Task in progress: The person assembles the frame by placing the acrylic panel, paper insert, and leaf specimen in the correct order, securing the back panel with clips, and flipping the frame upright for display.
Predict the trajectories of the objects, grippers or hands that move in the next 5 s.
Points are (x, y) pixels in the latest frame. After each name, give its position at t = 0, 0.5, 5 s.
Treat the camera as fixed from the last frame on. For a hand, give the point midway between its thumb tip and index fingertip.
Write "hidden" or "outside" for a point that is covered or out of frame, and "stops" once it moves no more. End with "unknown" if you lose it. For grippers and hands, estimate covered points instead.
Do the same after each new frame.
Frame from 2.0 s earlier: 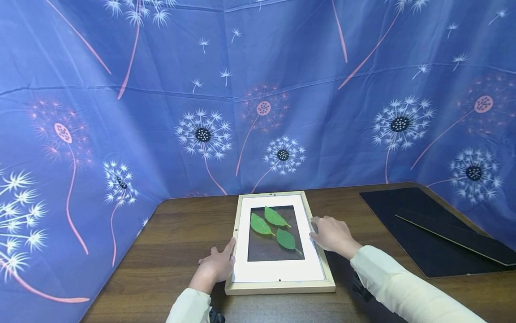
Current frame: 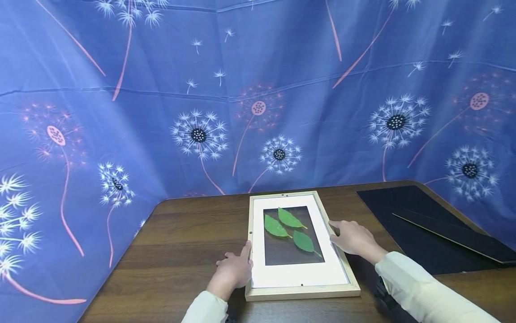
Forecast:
black back panel with stand: (428, 226) (428, 226) (412, 228)
right hand: (338, 232) (357, 229) (465, 223)

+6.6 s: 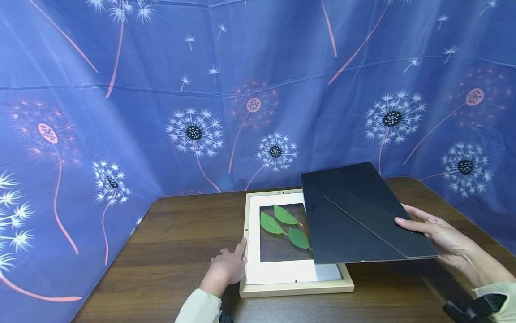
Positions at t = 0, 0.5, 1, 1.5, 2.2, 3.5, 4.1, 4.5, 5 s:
black back panel with stand: (360, 215) (330, 218) (307, 225) (297, 230) (287, 230) (288, 234) stops
right hand: (407, 208) (371, 214) (347, 220) (334, 224) (323, 228) (320, 240) (308, 268) (308, 274) (307, 272)

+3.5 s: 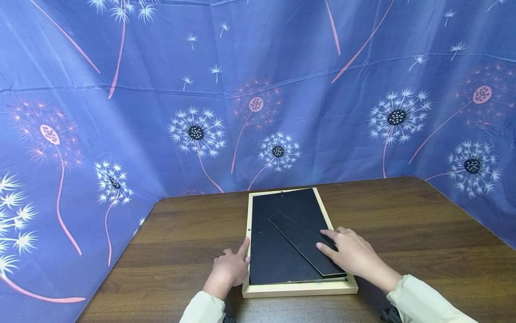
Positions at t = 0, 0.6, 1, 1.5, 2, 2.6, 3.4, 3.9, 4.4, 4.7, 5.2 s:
left hand: (252, 252) (252, 252) (252, 252) (252, 252) (252, 252) (251, 252) (251, 252) (252, 245) (256, 248) (255, 248) (263, 248)
right hand: (324, 241) (312, 269) (313, 276) (312, 274) (313, 278) (310, 271) (313, 257) (327, 235) (329, 236) (329, 237) (339, 236)

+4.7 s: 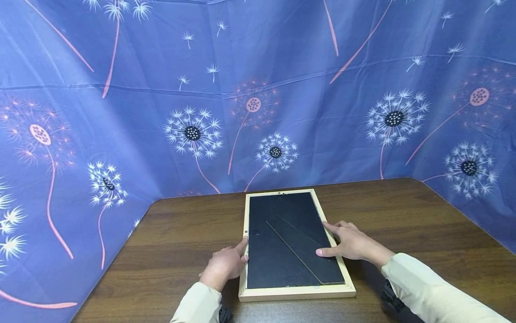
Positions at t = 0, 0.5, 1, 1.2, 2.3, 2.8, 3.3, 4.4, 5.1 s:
light wooden picture frame: (289, 240) (299, 240) (304, 240) stops
black back panel with stand: (289, 239) (299, 238) (304, 238) stops
left hand: (252, 251) (260, 251) (264, 251) stops
right hand: (327, 239) (336, 238) (343, 238) (343, 239) (330, 267) (323, 276) (323, 278) (325, 276) (322, 266)

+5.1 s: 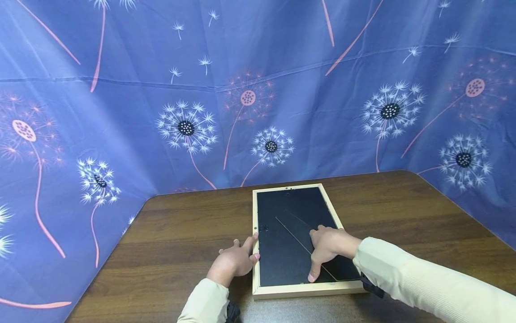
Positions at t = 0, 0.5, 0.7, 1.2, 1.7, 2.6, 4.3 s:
right hand: (319, 260) (322, 269) (322, 260) (342, 229) (348, 230) (347, 231) (336, 227)

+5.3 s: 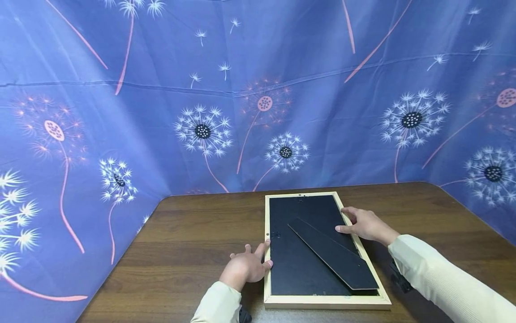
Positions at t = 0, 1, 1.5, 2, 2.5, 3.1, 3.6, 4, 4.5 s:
right hand: (347, 221) (347, 222) (347, 223) (347, 222) (346, 224) (345, 225) (341, 224) (326, 221) (320, 213)

